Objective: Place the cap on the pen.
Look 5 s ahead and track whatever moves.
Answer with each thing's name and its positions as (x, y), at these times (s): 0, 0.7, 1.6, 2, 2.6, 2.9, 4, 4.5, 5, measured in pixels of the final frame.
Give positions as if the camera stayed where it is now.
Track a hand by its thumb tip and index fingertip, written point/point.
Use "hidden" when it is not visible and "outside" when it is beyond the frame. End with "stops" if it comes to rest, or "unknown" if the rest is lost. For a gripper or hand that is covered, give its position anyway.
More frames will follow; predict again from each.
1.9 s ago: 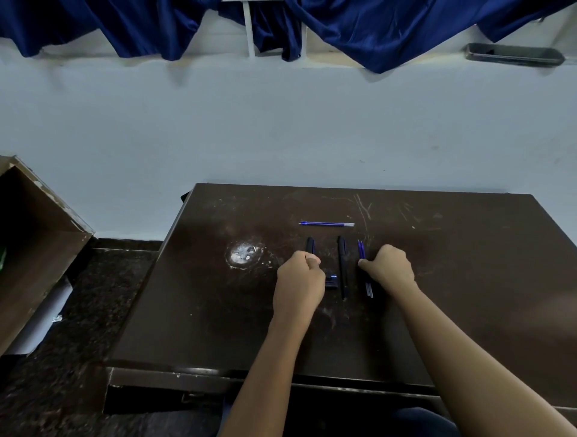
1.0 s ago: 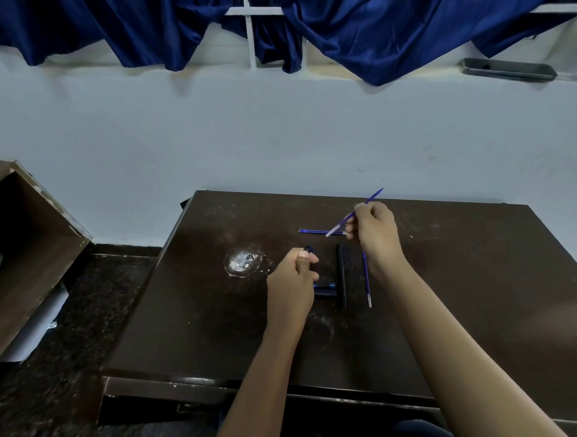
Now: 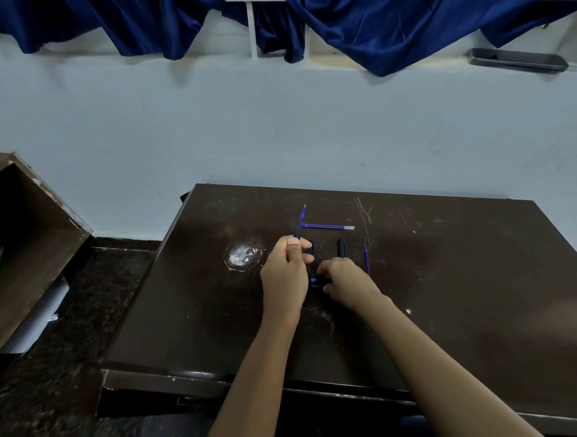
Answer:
black pen barrel: (297, 240) (311, 243) (319, 245) (320, 237) (316, 244) (323, 236) (321, 232) (324, 235) (325, 236)
blue ink refill: (300, 225) (319, 230) (326, 229) hidden hidden hidden hidden hidden hidden
blue-tipped pen grip section: (318, 280) (349, 198) (342, 202) (332, 207) stops
left hand: (290, 240)/(312, 244) (308, 242)/(325, 250) (310, 236)/(330, 252) (312, 235)/(335, 248) (321, 242)/(330, 249) (318, 234)/(339, 253) (322, 232)/(333, 245) (317, 236)/(337, 250) (321, 240)/(338, 248)
right hand: (325, 287)/(317, 271) (343, 198)/(341, 194) (334, 206)/(332, 198) (325, 212)/(321, 205) (324, 215)/(322, 208) (323, 214)/(322, 208) (319, 212)/(321, 208) (319, 215)/(321, 211) (317, 214)/(326, 216)

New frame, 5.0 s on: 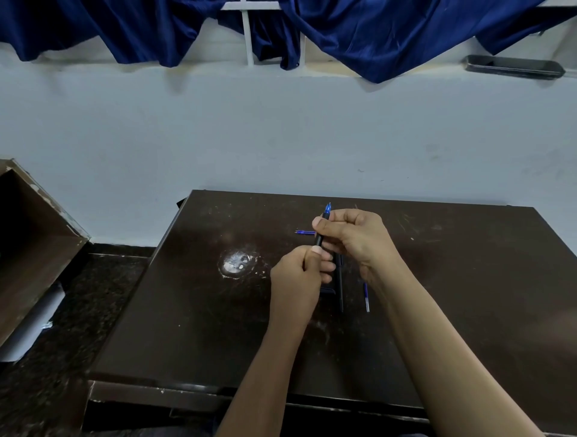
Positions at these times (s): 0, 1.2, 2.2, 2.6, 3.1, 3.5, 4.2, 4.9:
black pen barrel: (318, 243) (318, 241) (321, 242) (324, 245) (315, 241) (295, 237) (299, 243) (305, 250)
blue-tipped pen grip section: (325, 216) (323, 217) (328, 217) (331, 217) (325, 216) (302, 217) (310, 224) (318, 236)
black pen cap with blue clip: (328, 292) (328, 292) (328, 292) (328, 292) (328, 292) (328, 292) (314, 266) (340, 220)
left hand: (314, 247)/(332, 256) (315, 244)/(333, 258) (314, 242)/(333, 263) (319, 240)/(332, 259) (306, 238)/(317, 262) (286, 239)/(301, 256) (286, 248)/(302, 255) (293, 253)/(307, 261)
right hand: (310, 221)/(320, 223) (323, 218)/(306, 214) (321, 218)/(310, 213) (328, 215)/(307, 207) (316, 214)/(312, 212) (317, 235)/(309, 232) (324, 270)/(320, 268) (357, 210)/(336, 213)

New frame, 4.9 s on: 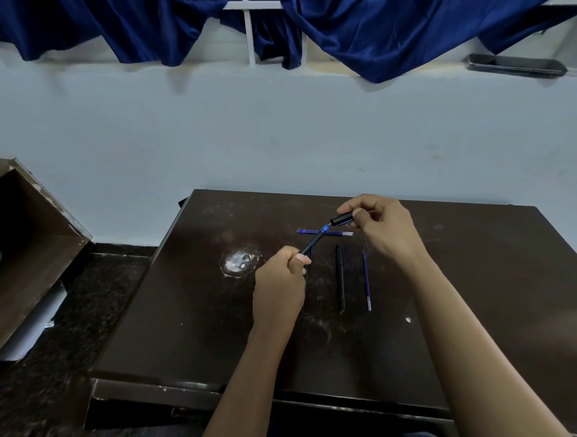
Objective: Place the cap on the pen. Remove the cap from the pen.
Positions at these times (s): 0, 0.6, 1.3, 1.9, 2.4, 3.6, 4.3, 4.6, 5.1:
black pen barrel: (307, 249) (319, 244) (303, 234) (316, 261) (321, 276) (331, 290) stops
black pen cap with blue clip: (343, 218) (330, 224) (309, 208) (312, 234) (320, 256) (331, 249) stops
black pen barrel: hidden hidden hidden hidden hidden (308, 269) (278, 249) (291, 250) (310, 249)
black pen cap with blue clip: hidden hidden hidden hidden hidden (307, 254) (276, 222) (299, 225) (317, 234)
left hand: (295, 251)/(309, 259) (312, 243)/(333, 257) (298, 244)/(310, 245) (298, 243)/(289, 241) (302, 245)/(298, 247) (296, 242)/(294, 245) (279, 245)/(294, 255) (291, 257)/(306, 262) (304, 246)/(318, 264)
right hand: (359, 208)/(338, 211) (331, 216)/(324, 214) (323, 214)/(322, 206) (310, 277)/(317, 278) (321, 294)/(323, 286) (300, 278)/(312, 277) (291, 281)/(284, 287) (308, 238)/(312, 253) (306, 234)/(307, 251)

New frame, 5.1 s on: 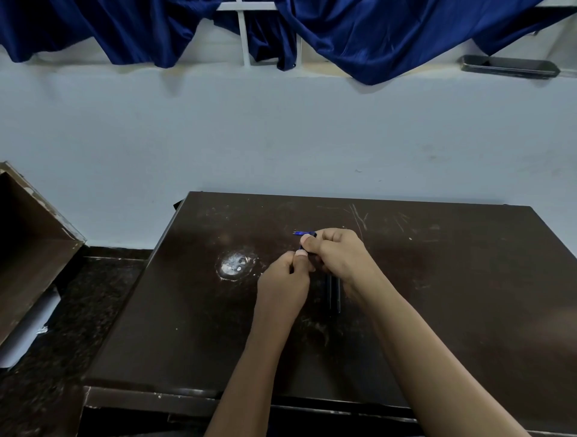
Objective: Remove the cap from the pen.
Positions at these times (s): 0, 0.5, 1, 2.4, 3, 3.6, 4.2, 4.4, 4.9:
black pen barrel: (306, 252) (311, 247) (286, 254) (297, 256) (297, 281) (298, 254) stops
black pen cap with blue clip: (313, 237) (318, 232) hidden (305, 312) stops
blue-tipped pen grip section: hidden hidden (287, 241) (305, 238) stops
left hand: (300, 249)/(315, 267) (307, 247)/(320, 273) (287, 254)/(301, 255) (300, 252)/(316, 265) (302, 241)/(318, 256) (299, 249)/(319, 265) (303, 254)/(321, 267) (301, 254)/(321, 266) (302, 258)/(319, 268)
right hand: (302, 237)/(303, 254) (319, 224)/(310, 231) (306, 283)/(312, 273) (294, 242)/(296, 245) (300, 236)/(294, 240) (299, 241)/(287, 237) (293, 242)/(294, 249) (299, 242)/(288, 238) (289, 245)/(291, 249)

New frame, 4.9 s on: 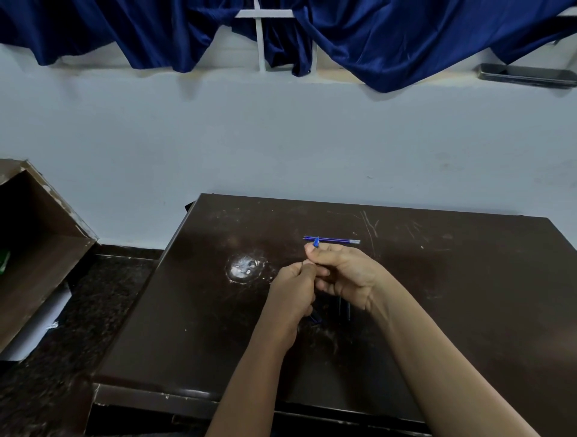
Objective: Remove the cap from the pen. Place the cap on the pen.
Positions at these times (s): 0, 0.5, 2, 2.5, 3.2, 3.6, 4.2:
black pen barrel: (311, 261) (312, 259) (302, 263) (302, 270) (296, 266) stops
blue-tipped pen grip section: (316, 246) (318, 244) (317, 311) stops
blue ink refill: hidden hidden (306, 250) (343, 208) (311, 235) (308, 237) (320, 241)
left hand: (313, 264)/(330, 273) (316, 267)/(330, 275) (301, 265)/(317, 273) (309, 268)/(327, 272) (301, 264)/(319, 264) (299, 262)/(319, 264) (301, 267)/(314, 261)
right hand: (301, 250)/(303, 254) (312, 248)/(302, 245) (301, 263)/(297, 259) (353, 204)/(346, 200) (330, 228)/(323, 232) (329, 230)/(323, 234) (333, 221)/(326, 225)

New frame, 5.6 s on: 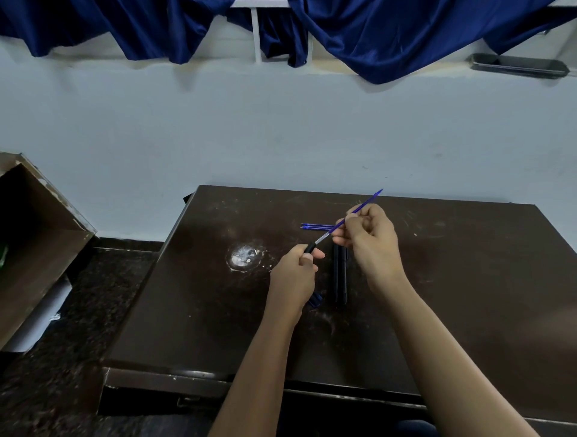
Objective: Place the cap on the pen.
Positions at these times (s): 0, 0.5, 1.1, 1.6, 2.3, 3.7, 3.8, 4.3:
black pen barrel: (309, 249) (303, 248) (298, 244) (301, 245) (306, 250) (314, 244) (312, 246) (317, 240)
blue-tipped pen grip section: (316, 297) (316, 297) (310, 289) (350, 210) (340, 209) (329, 218) stops
blue ink refill: (348, 216) (318, 231) (305, 228) (311, 230) (322, 236) hidden hidden hidden
left hand: (304, 252)/(323, 253) (299, 252)/(317, 251) (291, 249)/(310, 246) (294, 250)/(314, 247) (302, 250)/(319, 251) (304, 238)/(323, 257) (315, 243)/(315, 251) (309, 239)/(322, 255)
right hand: (351, 214)/(347, 215) (323, 233)/(314, 236) (309, 290)/(314, 281) (346, 211)/(342, 212) (339, 212)/(334, 205) (326, 219)/(322, 219) (327, 221)/(322, 221) (330, 215)/(322, 214)

